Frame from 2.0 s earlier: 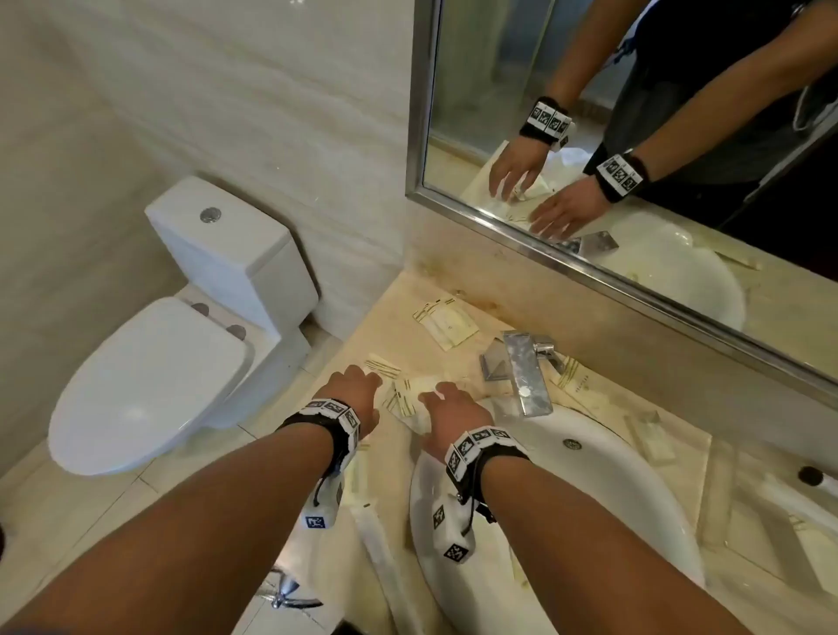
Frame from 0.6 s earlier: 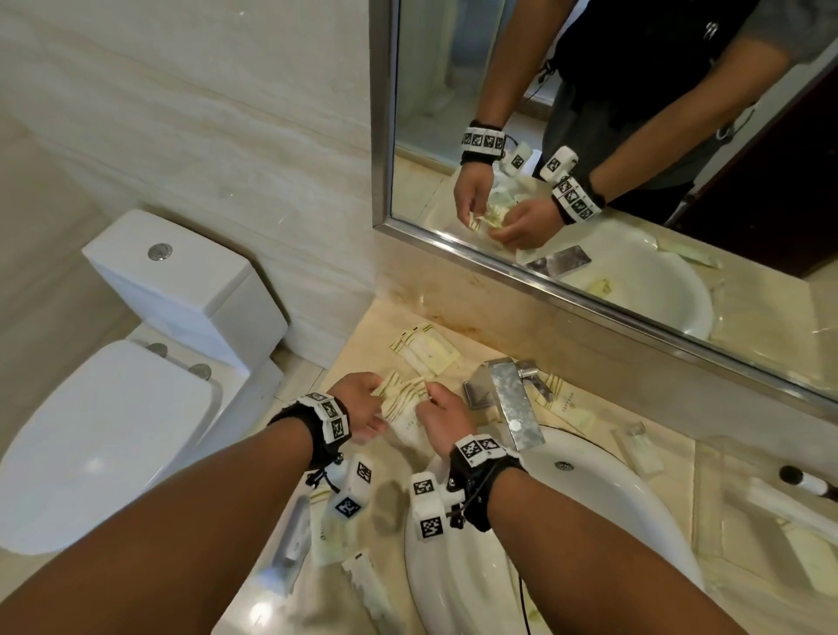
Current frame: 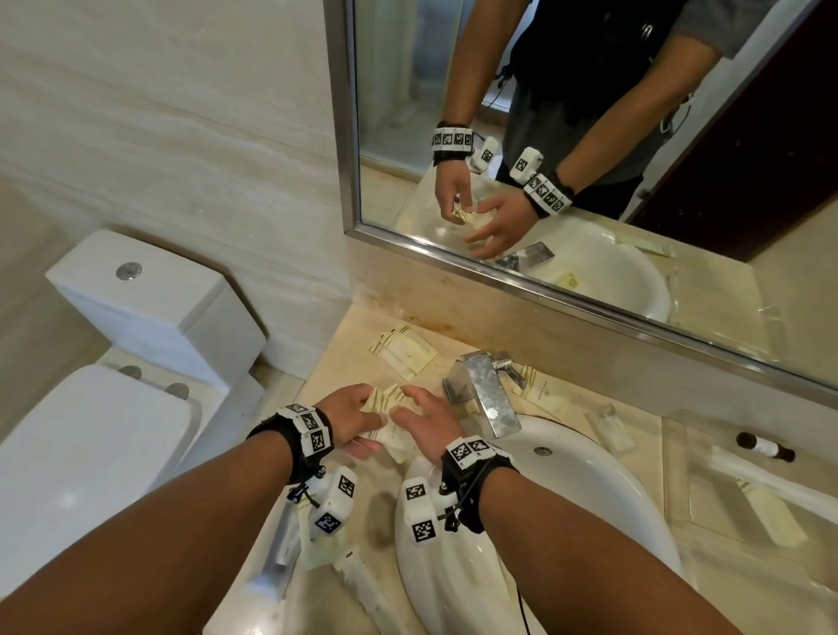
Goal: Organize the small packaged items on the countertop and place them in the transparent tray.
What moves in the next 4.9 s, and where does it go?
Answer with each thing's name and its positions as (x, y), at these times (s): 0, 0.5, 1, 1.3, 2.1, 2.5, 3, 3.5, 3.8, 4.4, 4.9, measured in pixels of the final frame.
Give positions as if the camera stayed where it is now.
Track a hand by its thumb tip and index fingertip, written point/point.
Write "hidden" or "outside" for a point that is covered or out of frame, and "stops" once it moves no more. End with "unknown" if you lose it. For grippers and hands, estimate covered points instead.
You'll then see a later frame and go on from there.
stack of cream sachets: (389, 416) (370, 430) (371, 438) (327, 480) (277, 496) (282, 488) (341, 453) (479, 502) (555, 536) (739, 605) (790, 629)
cream striped sachet: (318, 543) (318, 543) (318, 543) (318, 543) (318, 543) (322, 525) (369, 463) (516, 509) (605, 542) hidden hidden
left hand: (386, 418)/(386, 411) (368, 408)/(368, 429) (368, 410)/(371, 430) (311, 446)/(307, 454) (245, 475)/(247, 490) (248, 480)/(256, 496) (327, 427)/(330, 449) (487, 470)/(483, 501) (580, 556)/(549, 531) (732, 600)/(724, 590) outside/(783, 580)
right hand: (390, 410)/(395, 388) (389, 422)/(382, 398) (390, 440)/(375, 399) (358, 459)/(343, 441) (346, 500)/(347, 474) (350, 489)/(351, 478) (389, 459)/(387, 449) (507, 510)/(503, 502) (577, 542)/(576, 539) outside/(743, 564) outside/(783, 588)

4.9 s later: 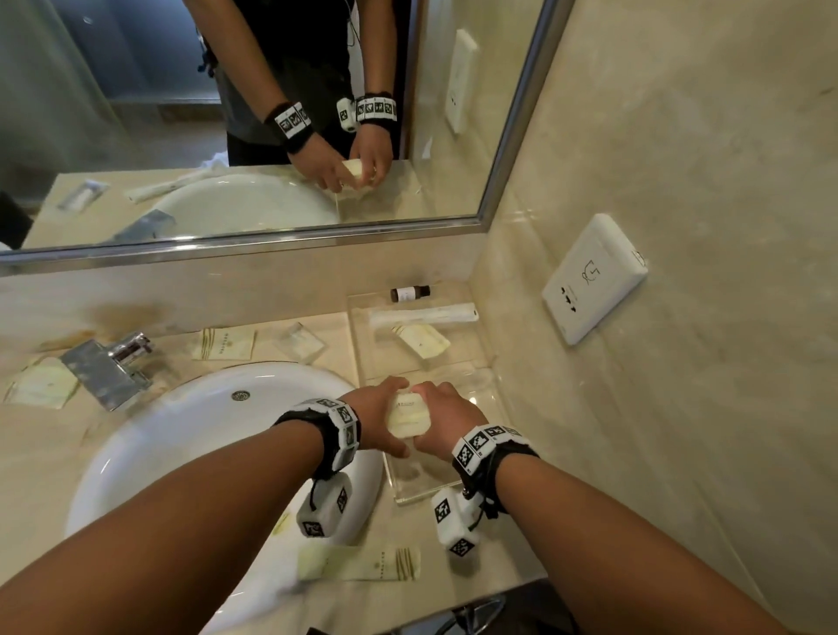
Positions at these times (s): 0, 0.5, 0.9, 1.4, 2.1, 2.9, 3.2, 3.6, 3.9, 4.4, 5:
small cream sachet: (422, 340) (422, 340) (422, 340) (422, 340) (422, 340) (422, 340) (422, 340) (422, 340) (415, 338) (395, 353) (329, 366)
left hand: (408, 453)/(405, 383) (406, 444)/(394, 402) (396, 434)/(393, 393) (390, 426)/(396, 422) (393, 460)/(406, 445) (390, 448)/(403, 428) (367, 424)/(374, 398) (361, 399)/(361, 367) (368, 394)/(367, 361) (352, 387)/(350, 359) (319, 370)/(314, 354)
right hand: (415, 438)/(412, 388) (430, 431)/(421, 385) (434, 437)/(424, 402) (432, 434)/(422, 380) (420, 435)/(423, 402) (417, 429)/(424, 391) (415, 404)/(416, 377) (402, 381)/(415, 335) (406, 379)/(412, 339) (404, 365)/(399, 349) (332, 362)/(330, 362)

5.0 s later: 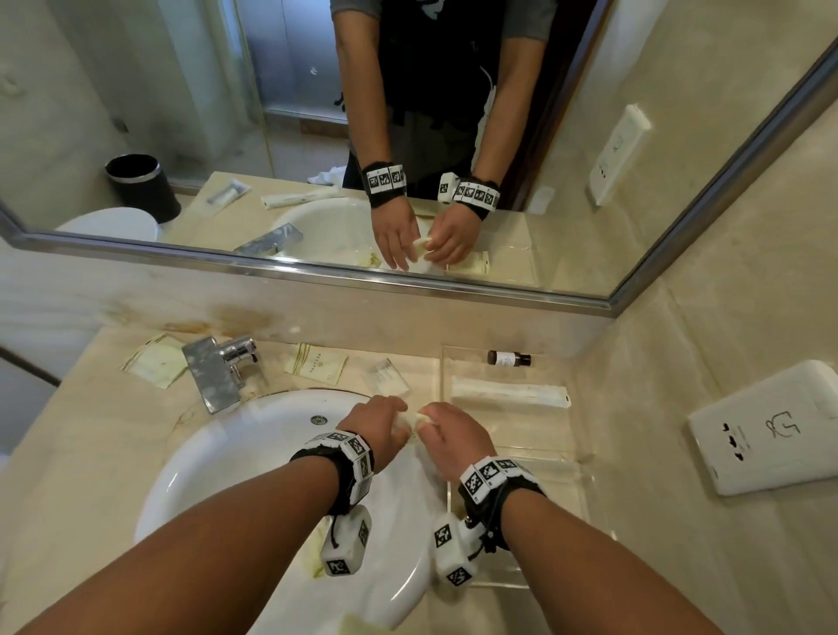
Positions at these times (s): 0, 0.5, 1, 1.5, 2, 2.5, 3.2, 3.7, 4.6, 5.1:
small cream sachet: (414, 419) (323, 394) (332, 369) (335, 365) (338, 367) (358, 356) (415, 406) (446, 452) hidden hidden
cream sachet with logo and stripes: (317, 363) (317, 363) (317, 363) (319, 355) (334, 360) (353, 374) (396, 438) (426, 486) (488, 477) (549, 481)
small clear white packet: (386, 378) (386, 378) (377, 382) (376, 386) (367, 379) (382, 378) (447, 430) (497, 496) hidden hidden
left hand: (407, 425)/(403, 403) (308, 398)/(302, 401) (312, 377)/(309, 373) (314, 377)/(322, 339) (324, 378)/(316, 347) (355, 371)/(348, 364) (400, 415)/(403, 404) (429, 459)/(433, 442) (467, 467)/(484, 450) (539, 508)/(526, 456)
right hand: (423, 420)/(418, 417) (363, 400)/(367, 376) (384, 388)/(381, 362) (386, 386)/(385, 368) (370, 370)/(370, 367) (381, 364)/(378, 361) (463, 433)/(441, 410) (518, 482)/(511, 467) (502, 468)/(506, 429) (555, 478)/(550, 446)

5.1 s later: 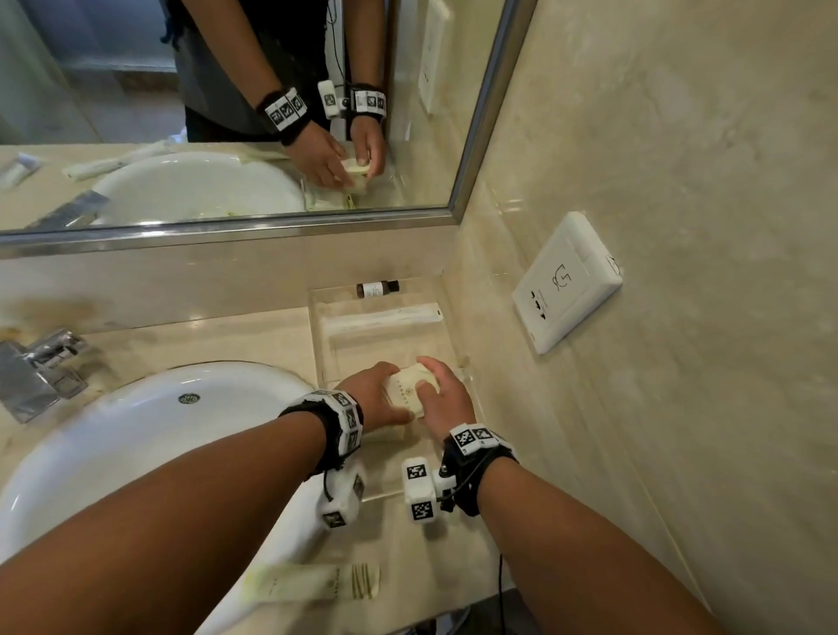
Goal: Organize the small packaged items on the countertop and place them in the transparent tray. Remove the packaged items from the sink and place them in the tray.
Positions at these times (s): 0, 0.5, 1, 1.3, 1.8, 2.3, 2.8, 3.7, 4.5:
cream sachet with logo and stripes: (410, 388) (443, 398) (418, 409) (422, 409) (418, 407) (411, 415) stops
left hand: (411, 415)/(398, 373) (385, 423)/(386, 385) (357, 425)/(387, 403) (353, 427)/(372, 407) (356, 429)/(372, 413) (328, 428)/(333, 402) (131, 471)/(128, 448) outside outside
right hand: (423, 384)/(416, 357) (468, 399)/(460, 368) (430, 411)/(448, 377) (432, 425)/(438, 400) (415, 439)/(423, 401) (389, 426)/(395, 384) (243, 430)/(241, 387) outside outside

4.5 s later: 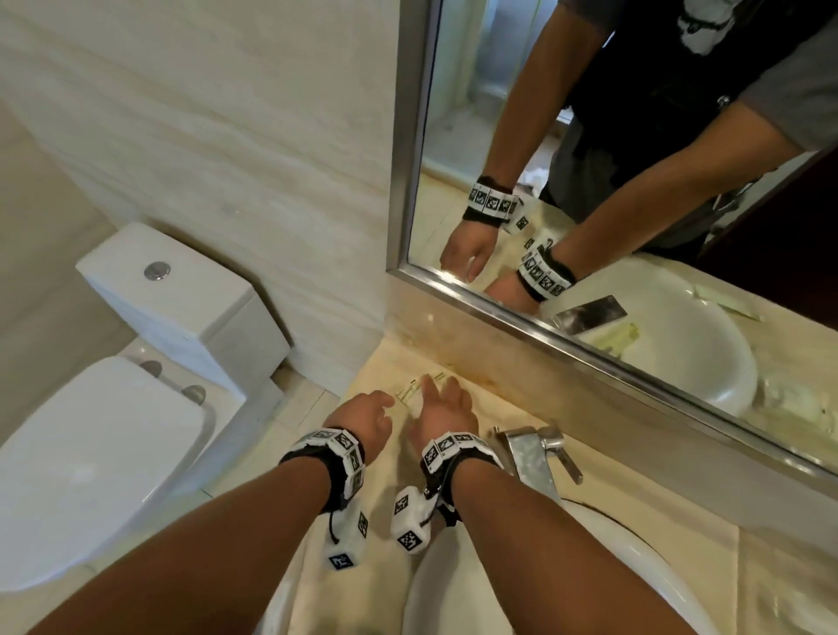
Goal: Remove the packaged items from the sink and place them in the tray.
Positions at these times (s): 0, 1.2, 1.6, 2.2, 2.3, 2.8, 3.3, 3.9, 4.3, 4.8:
pair of cream striped sachets: (422, 391) (440, 524) outside outside outside outside outside outside outside outside
left hand: (385, 414)/(390, 398) (414, 532)/(400, 531) outside/(530, 580) outside outside outside outside outside outside outside
right hand: (415, 423)/(428, 378) (425, 566)/(440, 503) outside outside outside outside outside outside outside outside

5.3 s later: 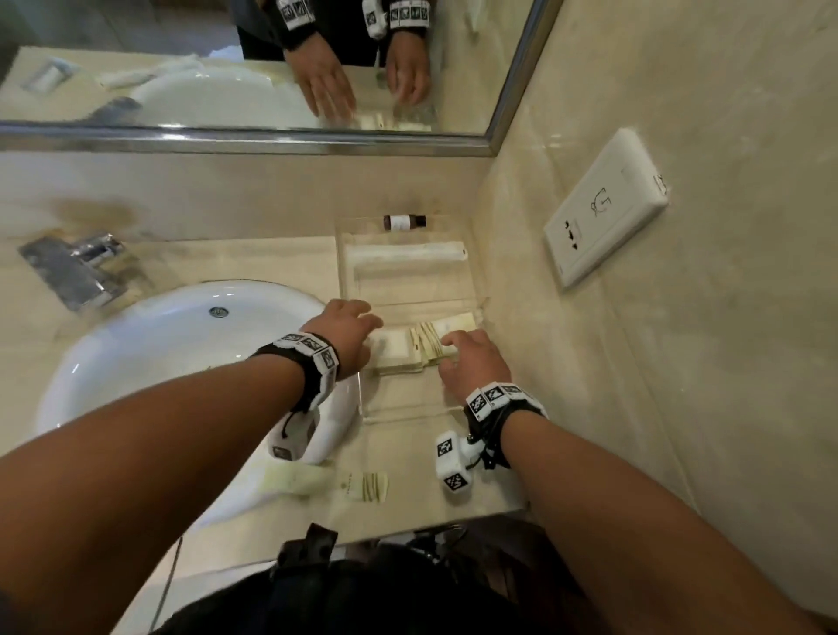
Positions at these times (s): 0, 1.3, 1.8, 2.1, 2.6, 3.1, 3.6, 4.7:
clear packet with grey item: outside outside outside outside outside outside outside (345, 367)
long white toothbrush packet: (58, 543) (58, 543) (58, 543) (58, 543) (13, 535) (1, 534) (79, 433) (366, 444)
left hand: (366, 346)/(380, 318) outside outside outside outside outside outside (334, 387)/(324, 373)
right hand: (448, 362)/(443, 343) (131, 478)/(129, 461) (47, 487)/(42, 477) (24, 517)/(27, 495) (49, 537)/(55, 521) (29, 539)/(37, 523) (100, 449)/(113, 435) (388, 446)/(384, 438)

